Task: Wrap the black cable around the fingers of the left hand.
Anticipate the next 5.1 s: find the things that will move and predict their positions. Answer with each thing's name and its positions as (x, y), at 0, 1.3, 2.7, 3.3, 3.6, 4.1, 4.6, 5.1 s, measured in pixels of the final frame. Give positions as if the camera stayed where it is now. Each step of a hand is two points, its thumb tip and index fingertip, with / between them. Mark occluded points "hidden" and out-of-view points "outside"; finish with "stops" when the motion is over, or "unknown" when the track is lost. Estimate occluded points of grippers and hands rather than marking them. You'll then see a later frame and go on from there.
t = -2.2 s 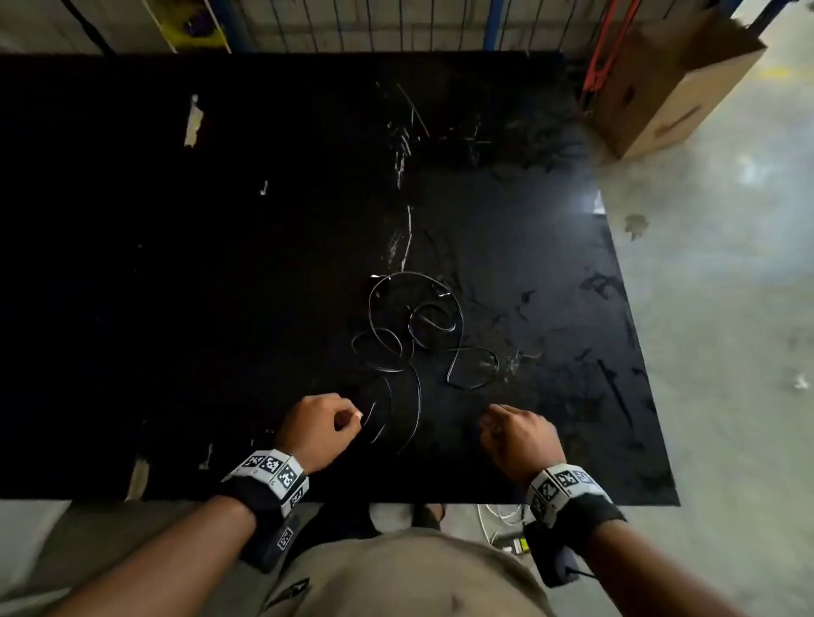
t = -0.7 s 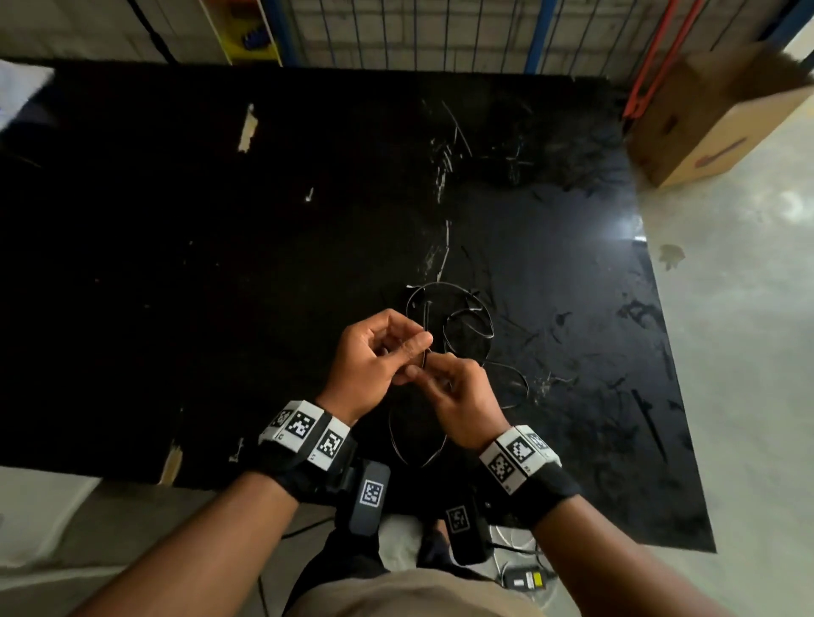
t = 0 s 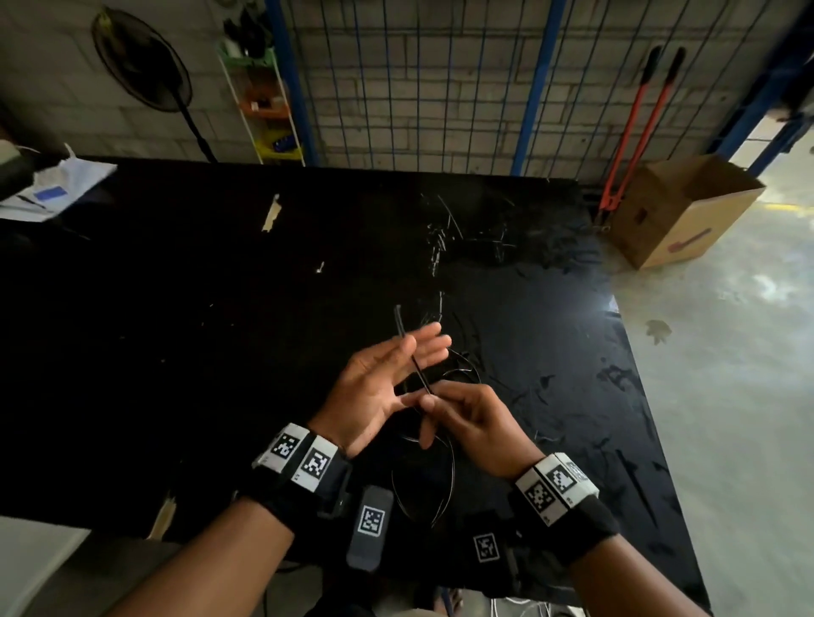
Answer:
black cable: (426, 388) (448, 387) (444, 390) (385, 308) (392, 316) (440, 391) (414, 348) (380, 296)
left hand: (407, 342)/(433, 331) (442, 355)/(473, 359) (438, 367)/(471, 364) (336, 249)/(375, 228) (370, 251)/(418, 236) (452, 360)/(480, 367) (407, 312)/(440, 308) (344, 236)/(387, 218)
right hand: (426, 395)/(409, 403) (458, 326)/(463, 334) (460, 312)/(484, 332) (468, 394)/(447, 394) (468, 389)/(463, 407) (454, 301)/(477, 317) (468, 338)/(457, 348) (457, 392)/(440, 395)

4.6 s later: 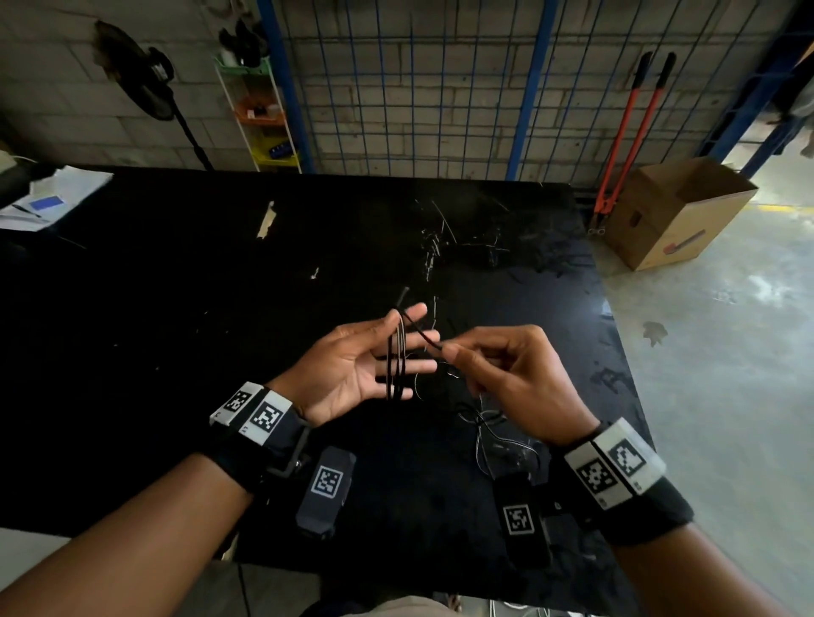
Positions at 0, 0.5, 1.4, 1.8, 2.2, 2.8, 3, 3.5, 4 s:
black cable: (401, 356) (366, 305) (410, 398) (381, 339) (372, 315) (439, 434) (416, 417) (393, 367) (381, 310)
left hand: (393, 320)/(426, 316) (327, 247)/(370, 229) (412, 366)/(443, 370) (355, 296)/(395, 280) (344, 267)/(387, 247) (451, 405)/(489, 412) (429, 383)/(461, 391) (379, 329)/(413, 322) (349, 265)/(391, 245)
right hand: (453, 345)/(442, 355) (445, 400)/(428, 402) (432, 352)/(427, 360) (443, 386)/(424, 381) (446, 399)/(427, 400) (434, 326)/(460, 341) (432, 326)/(464, 341) (428, 363)/(411, 364) (440, 392)/(418, 397)

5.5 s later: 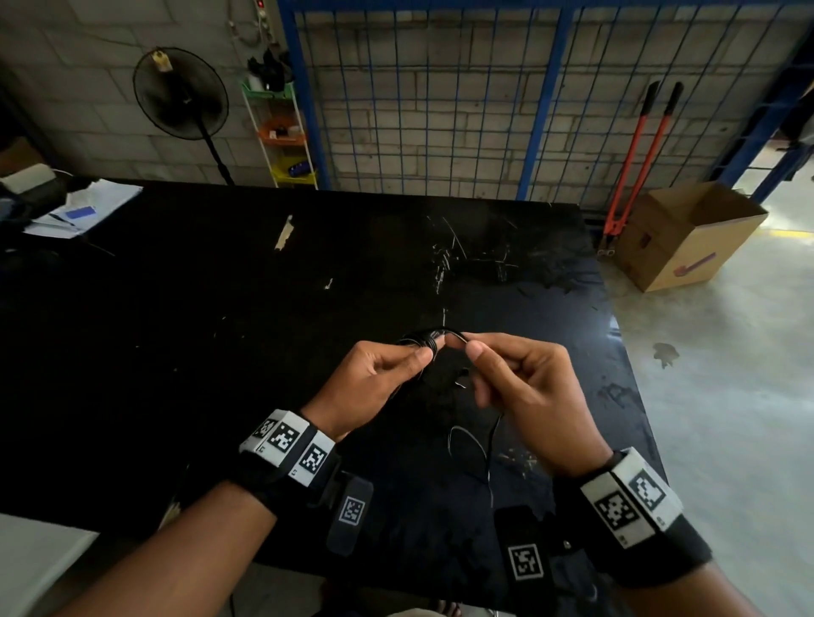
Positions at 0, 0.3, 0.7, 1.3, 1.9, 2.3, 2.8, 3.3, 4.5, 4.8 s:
black cable: (435, 350) (433, 352) (410, 346) (402, 318) (415, 389) (424, 406) (398, 333) (374, 301) (406, 371) (384, 333)
left hand: (426, 348)/(441, 344) (428, 364)/(446, 372) (403, 325)/(425, 311) (374, 278)/(415, 263) (421, 346)/(466, 349) (431, 375)/(459, 374) (378, 295)/(414, 283) (348, 258)/(390, 240) (399, 344)/(431, 339) (359, 297)/(395, 283)
right hand: (474, 346)/(453, 338) (464, 347)/(442, 340) (454, 365)/(432, 354) (453, 395)/(426, 392) (470, 346)/(477, 363) (445, 326)/(454, 343) (439, 369)/(419, 356) (444, 403)/(425, 405) (440, 363)/(434, 383) (436, 400)/(417, 395)

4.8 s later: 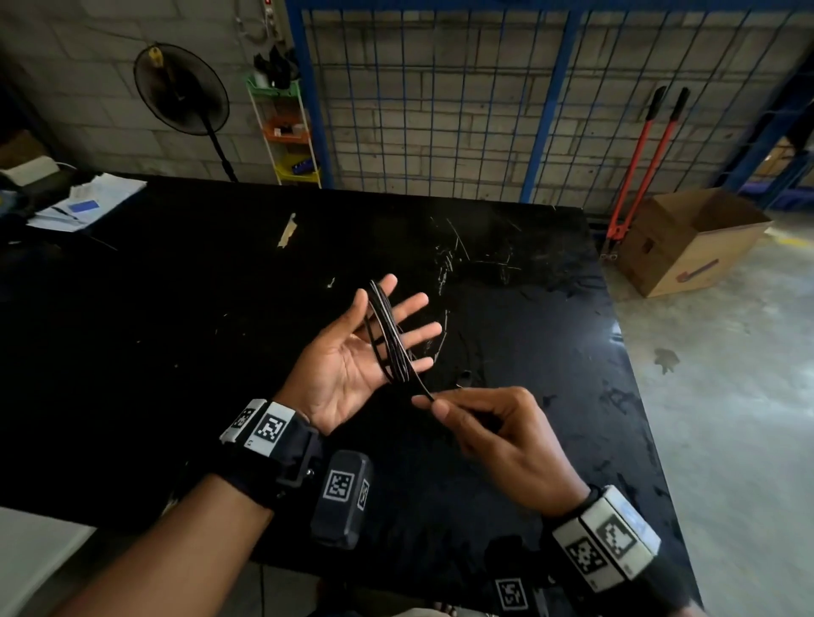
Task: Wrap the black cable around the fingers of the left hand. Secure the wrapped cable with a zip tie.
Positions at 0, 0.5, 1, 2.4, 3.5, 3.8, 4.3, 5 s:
black cable: (389, 335) (387, 340) (434, 407) (403, 346) (430, 443) (437, 428) (413, 430) (379, 395)
left hand: (364, 298)/(401, 284) (373, 293)/(423, 283) (440, 392)/(454, 410) (378, 313)/(407, 294) (436, 406)/(440, 414) (428, 387)/(437, 394) (409, 394)/(420, 400) (379, 373)/(385, 375)
right hand: (440, 403)/(421, 398) (460, 395)/(449, 411) (446, 358)/(462, 365) (414, 396)/(425, 365) (445, 428)/(443, 414) (454, 411)/(460, 399) (429, 406)/(434, 405) (463, 370)/(474, 363)

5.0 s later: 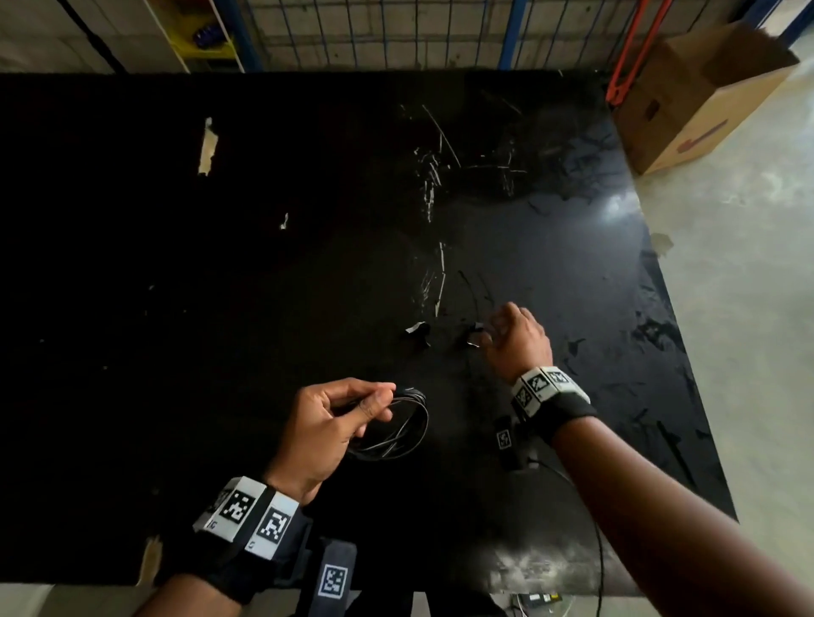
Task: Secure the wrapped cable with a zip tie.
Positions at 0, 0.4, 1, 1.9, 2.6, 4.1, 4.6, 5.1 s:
black cable: (389, 424) (369, 409) (364, 362) (397, 366) (383, 354) (391, 389) (392, 405) (396, 379)
black strap tie: (474, 336) (474, 347) (403, 383) (412, 332) (410, 325) (412, 352) (411, 373) (393, 322)
left hand: (384, 394)/(390, 389) (364, 383)/(368, 378) (365, 345)/(366, 336) (404, 366)/(381, 337) (401, 343)/(400, 311) (393, 357)/(402, 350) (398, 376)/(405, 372) (375, 344)/(393, 339)
right hand: (480, 335)/(492, 323) (482, 338)/(479, 338) (424, 391)/(430, 398) (420, 366)/(441, 365) (398, 359)/(409, 339) (424, 370)/(423, 365) (414, 387)/(428, 359) (410, 389)/(426, 333)

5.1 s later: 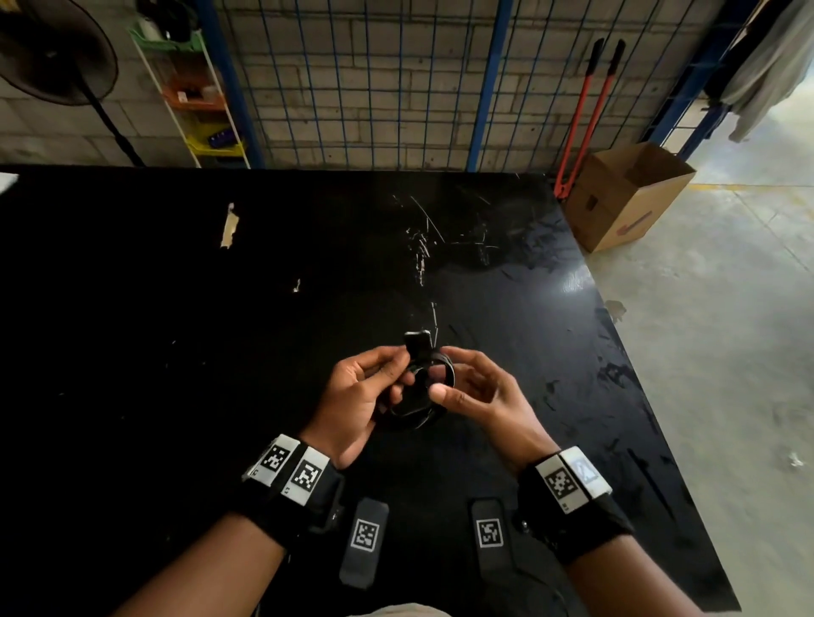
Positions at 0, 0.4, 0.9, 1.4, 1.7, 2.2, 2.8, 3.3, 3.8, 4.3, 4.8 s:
black cable: (421, 388) (430, 355) (427, 413) (426, 426) (407, 433) (358, 427) (358, 410) (389, 384) (393, 394) (401, 400) (410, 415)
black strap tie: (418, 343) (389, 331) (383, 450) (401, 465) (377, 473) (349, 468) (347, 451) (359, 452) (372, 452) (387, 452) hidden
black strap tie: hidden hidden hidden (418, 374) (418, 374) (418, 374) (417, 378) (396, 391) (384, 372) (395, 375) (417, 389)
left hand: (406, 359)/(417, 357) (394, 350)/(410, 346) (424, 382)/(429, 361) (416, 395)/(423, 398) (391, 407)/(400, 408) (338, 406)/(345, 406) (339, 399)/(341, 393) (368, 380)/(368, 372) (381, 396)/(374, 380) (388, 395)/(395, 386) (407, 405)/(409, 397)
right hand: (434, 392)/(440, 355) (450, 374)/(443, 369) (441, 399)/(431, 386) (448, 411)/(451, 399) (428, 406)/(427, 400) (422, 381)/(428, 360) (428, 384)/(418, 378) (399, 406)/(403, 403) (400, 403)/(412, 393) (408, 411)/(418, 397) (438, 405)/(436, 399)

